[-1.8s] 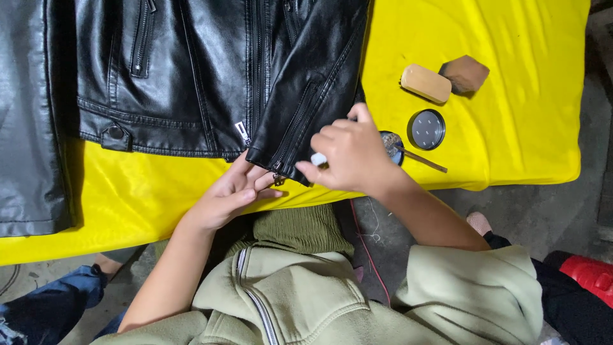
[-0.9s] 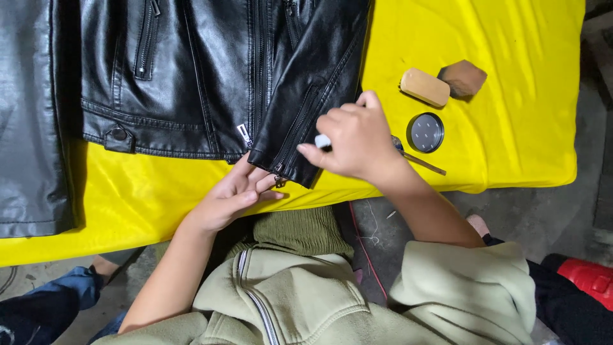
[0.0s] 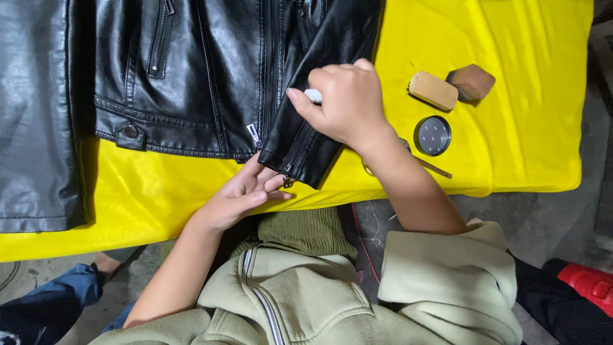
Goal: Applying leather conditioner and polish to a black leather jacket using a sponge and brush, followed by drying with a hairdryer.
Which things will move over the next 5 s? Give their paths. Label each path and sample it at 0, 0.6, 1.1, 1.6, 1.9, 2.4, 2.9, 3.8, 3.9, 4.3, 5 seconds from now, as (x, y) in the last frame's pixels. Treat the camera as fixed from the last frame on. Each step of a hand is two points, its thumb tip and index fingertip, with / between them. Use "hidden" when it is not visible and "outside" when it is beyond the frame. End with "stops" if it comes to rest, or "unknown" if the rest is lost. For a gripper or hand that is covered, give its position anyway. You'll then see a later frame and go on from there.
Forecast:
small spray bottle with white nozzle: (313, 96) (307, 130) (436, 36) (435, 48) stops
brown sponge: (471, 83) (471, 83) (471, 83) (471, 83) (474, 82) (477, 80) (383, 96) (314, 66) (300, 84) (273, 134) (282, 160)
right hand: (290, 92)/(322, 99) (282, 134)/(311, 127) (424, 26)/(422, 17) (424, 40)/(437, 33) (448, 35)/(471, 22) (468, 91)/(487, 58) (385, 108)/(389, 93) (323, 75)/(314, 61) (308, 93)/(298, 83) (279, 138)/(271, 133) (295, 166)/(283, 156)

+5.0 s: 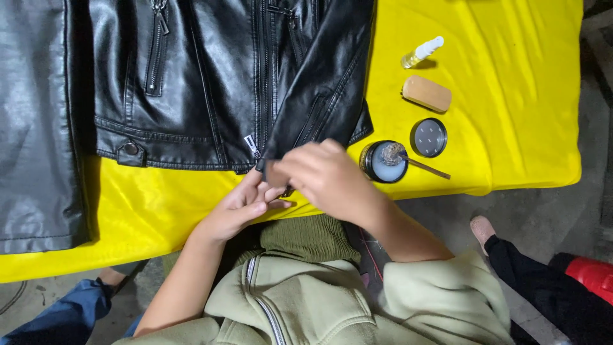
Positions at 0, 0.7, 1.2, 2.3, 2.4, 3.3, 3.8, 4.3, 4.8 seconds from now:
brown sponge: (277, 172) (310, 174) (329, 145) (323, 88) (317, 83) (283, 137) (283, 158) (301, 180) (325, 148)
right hand: (291, 177)/(278, 168) (319, 180)/(311, 170) (340, 150)/(331, 140) (336, 95)/(325, 84) (328, 92)/(318, 78) (296, 139)/(281, 127) (300, 164)/(284, 149) (309, 184)/(299, 174) (335, 157)/(325, 143)

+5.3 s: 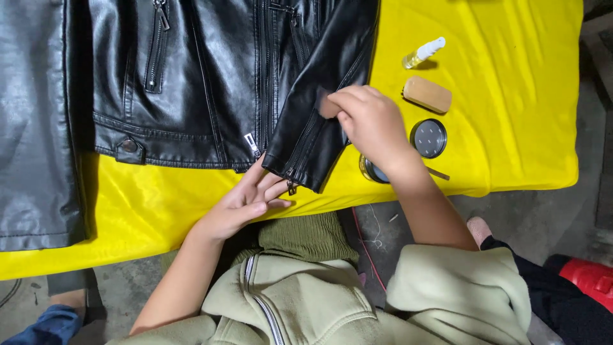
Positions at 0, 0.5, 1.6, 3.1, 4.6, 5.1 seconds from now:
brown sponge: (329, 104) (321, 114) (281, 144) (449, 64) (453, 70) (453, 70)
polish dauber with wooden stick: (437, 173) (437, 173) (437, 173) (437, 173) (438, 167) (430, 161)
black leather jacket: (230, 85) (230, 88) (229, 86) (232, 84) (246, 92) (239, 95)
right hand: (340, 111)/(329, 101) (333, 122)/(321, 109) (294, 149)/(277, 136) (470, 72)/(471, 30) (437, 171)/(426, 167) (432, 176)/(424, 160)

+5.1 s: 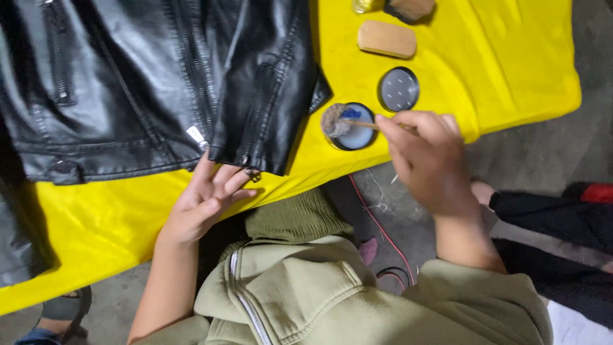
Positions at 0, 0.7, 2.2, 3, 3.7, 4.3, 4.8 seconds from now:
polish dauber with wooden stick: (359, 123) (247, 116) (250, 118) (243, 106) (249, 119) (284, 97) (262, 100)
black leather jacket: (153, 88) (142, 85) (138, 88) stops
right hand: (390, 136)/(374, 119) (283, 113)/(253, 112) (284, 121)/(261, 115) (273, 116)/(248, 102) (289, 119)/(266, 117) (318, 105)/(301, 97) (293, 115)/(274, 99)

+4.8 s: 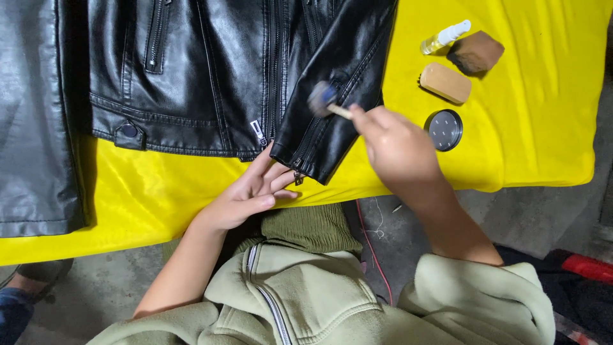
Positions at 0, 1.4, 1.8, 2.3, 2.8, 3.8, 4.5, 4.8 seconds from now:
polish dauber with wooden stick: (340, 110) (363, 124) (362, 147) (345, 144) (353, 133) (370, 132) (379, 123) (368, 137)
right hand: (363, 130)/(350, 112) (402, 137)/(380, 125) (398, 149)/(377, 147) (371, 151)/(356, 145) (378, 142)/(366, 134) (403, 144)/(384, 134) (406, 135)/(392, 129) (404, 150)/(383, 142)

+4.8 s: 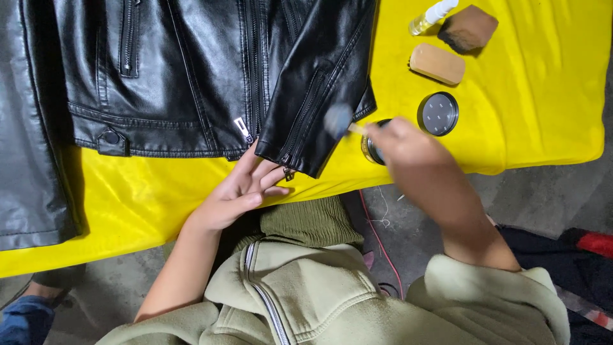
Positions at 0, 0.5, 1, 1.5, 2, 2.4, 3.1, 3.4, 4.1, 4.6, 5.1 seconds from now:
polish dauber with wooden stick: (355, 127) (361, 125) (419, 134) (424, 138) stops
wooden shoe brush: (437, 64) (437, 64) (437, 64) (437, 64) (437, 64) (434, 62) (373, 82) (279, 98) (312, 141) (311, 167) (365, 154)
left hand: (262, 202)/(265, 141) (261, 203)/(264, 139) (262, 201)/(268, 137) (256, 201)/(263, 141) (266, 194)/(268, 140) (259, 179)/(260, 143) (257, 183)/(262, 137) stops
right hand: (391, 139)/(369, 132) (394, 140)/(376, 127) (440, 140)/(433, 131) (433, 144)/(430, 132) (464, 99)/(470, 77) (441, 77)/(443, 51) (362, 103)/(377, 63) (276, 126)/(271, 86) (308, 160)/(308, 127) (304, 184)/(315, 134) (361, 174)/(380, 131)

